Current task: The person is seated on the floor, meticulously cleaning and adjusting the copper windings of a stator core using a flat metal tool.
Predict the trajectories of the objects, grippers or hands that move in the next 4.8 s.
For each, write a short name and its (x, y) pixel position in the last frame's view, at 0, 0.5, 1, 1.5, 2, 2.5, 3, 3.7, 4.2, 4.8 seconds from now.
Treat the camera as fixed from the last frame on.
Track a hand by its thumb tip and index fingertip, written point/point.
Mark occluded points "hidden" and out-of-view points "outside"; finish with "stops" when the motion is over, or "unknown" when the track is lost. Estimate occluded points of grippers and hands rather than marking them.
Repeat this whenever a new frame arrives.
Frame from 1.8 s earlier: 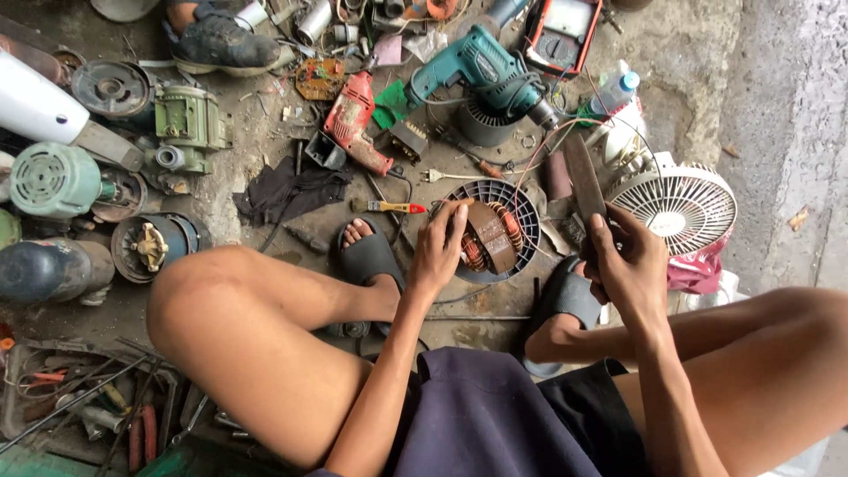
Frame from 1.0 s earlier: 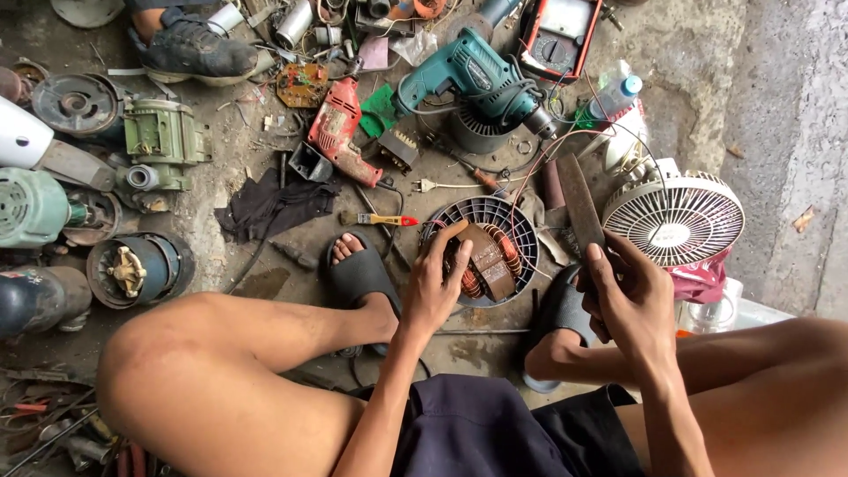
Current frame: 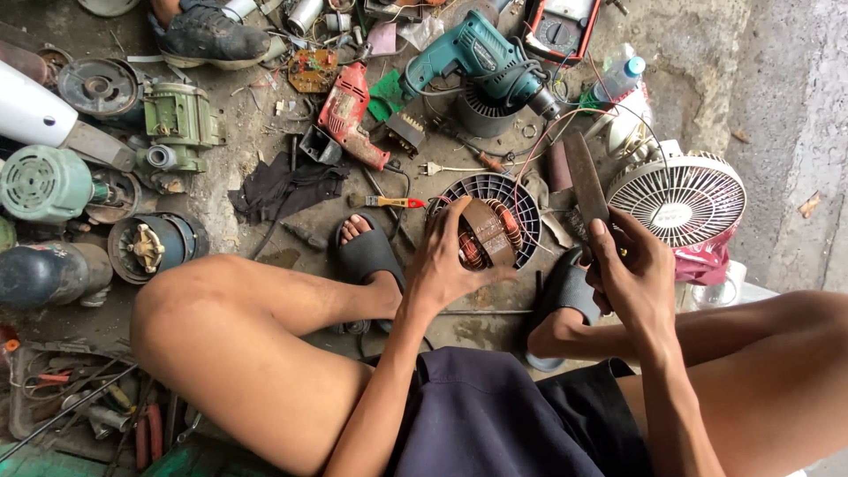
stator core with copper windings: (486, 235) (489, 220) (481, 206) (491, 233) (480, 237) (487, 234) (484, 239) (482, 234) (483, 243) (479, 234)
flat metal file: (588, 188) (600, 178) (587, 178) (547, 203) (497, 232) (510, 259) (489, 233) (484, 222) (494, 254) (484, 212)
left hand: (516, 271)/(470, 193) (517, 249)/(472, 182) (506, 220)/(469, 179) (517, 274)/(467, 186) (507, 276)/(463, 199) (506, 273)/(468, 197) (504, 277)/(466, 204) (504, 276)/(467, 206) (497, 279)/(465, 208) (490, 271)/(463, 209)
right hand: (602, 222)/(600, 208) (607, 218)/(607, 202) (593, 217)/(595, 200) (571, 247)/(567, 221) (503, 266)/(522, 236) (509, 301)/(526, 277) (499, 286)/(510, 264) (493, 279)/(504, 253) (496, 299)/(506, 273) (502, 281)/(498, 251)

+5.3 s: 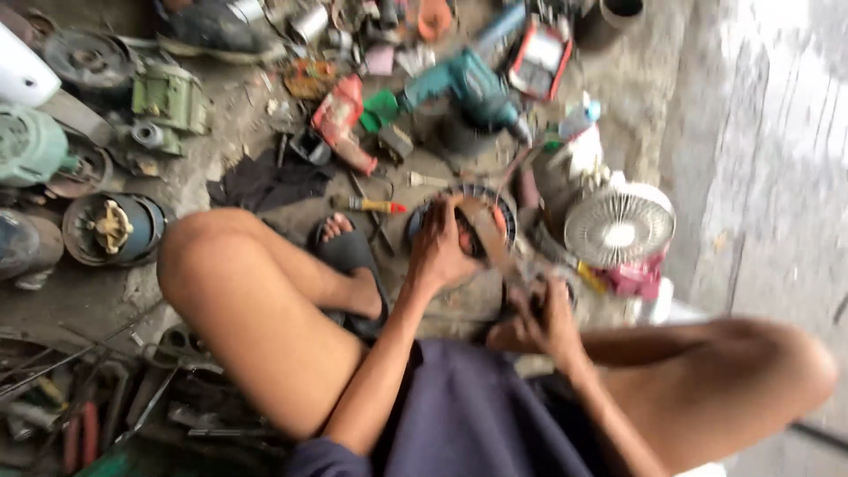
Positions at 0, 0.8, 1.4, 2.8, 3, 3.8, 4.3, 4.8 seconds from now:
flat metal file: (494, 248) (523, 224) (498, 228) (492, 259) (474, 218) (486, 228) (499, 273) (466, 211)
left hand: (487, 264)/(463, 198) (514, 271)/(465, 198) (500, 266)/(466, 195) (488, 276)/(467, 202) (481, 265)/(457, 202) (488, 265)/(463, 198) (485, 271)/(465, 199) (484, 261)/(460, 202)
right hand: (508, 297)/(522, 268) (541, 253)/(532, 274) (519, 263)/(512, 292) (513, 287)/(519, 334) (496, 255)/(499, 298) (501, 263)/(507, 308) (518, 304)/(521, 344) (488, 250)/(486, 290)

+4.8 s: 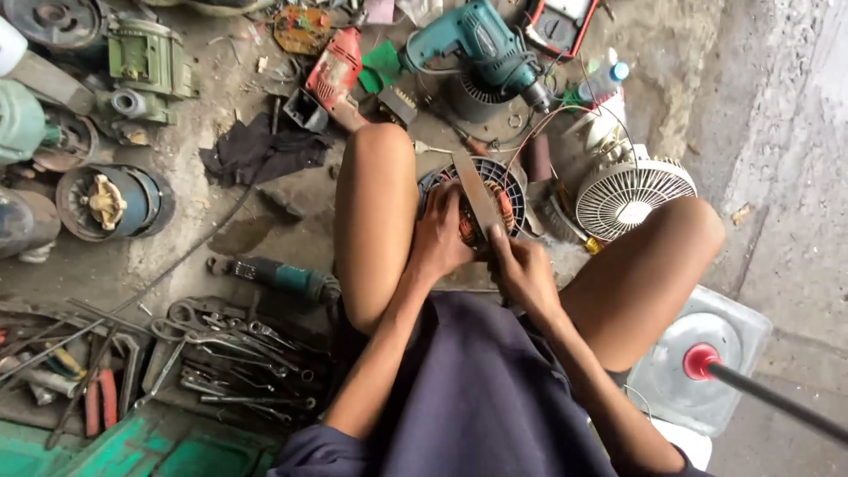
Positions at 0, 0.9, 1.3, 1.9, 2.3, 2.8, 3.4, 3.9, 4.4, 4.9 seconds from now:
flat metal file: (477, 195) (503, 247) (503, 255) (478, 200) (505, 224) (504, 239) (504, 225) (514, 260) (497, 213) (494, 193)
left hand: (493, 246)/(471, 184) (496, 258)/(480, 183) (495, 257)/(477, 179) (502, 247)/(468, 183) (503, 258)/(474, 183) (503, 255)/(471, 179) (505, 259)/(474, 184) (504, 262)/(475, 181) (498, 251)/(471, 177) (499, 249)/(474, 177)
right hand: (500, 238)/(495, 278) (516, 277)/(519, 321) (519, 286)/(522, 330) (497, 237)/(498, 278) (521, 262)/(525, 307) (527, 282)/(531, 321) (523, 265)/(527, 313) (530, 293)/(533, 340) (516, 254)/(521, 300) (513, 236)/(514, 283)

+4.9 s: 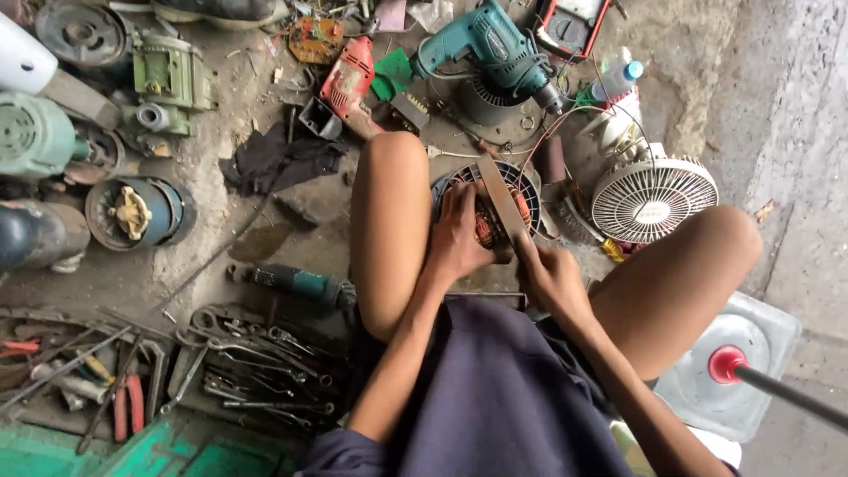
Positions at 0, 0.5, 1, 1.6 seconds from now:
flat metal file: (502, 201) (518, 267) (496, 219) (519, 262)
right hand: (522, 243)/(524, 289) (532, 295)/(545, 344) (517, 260)/(526, 306) (534, 290)/(548, 339)

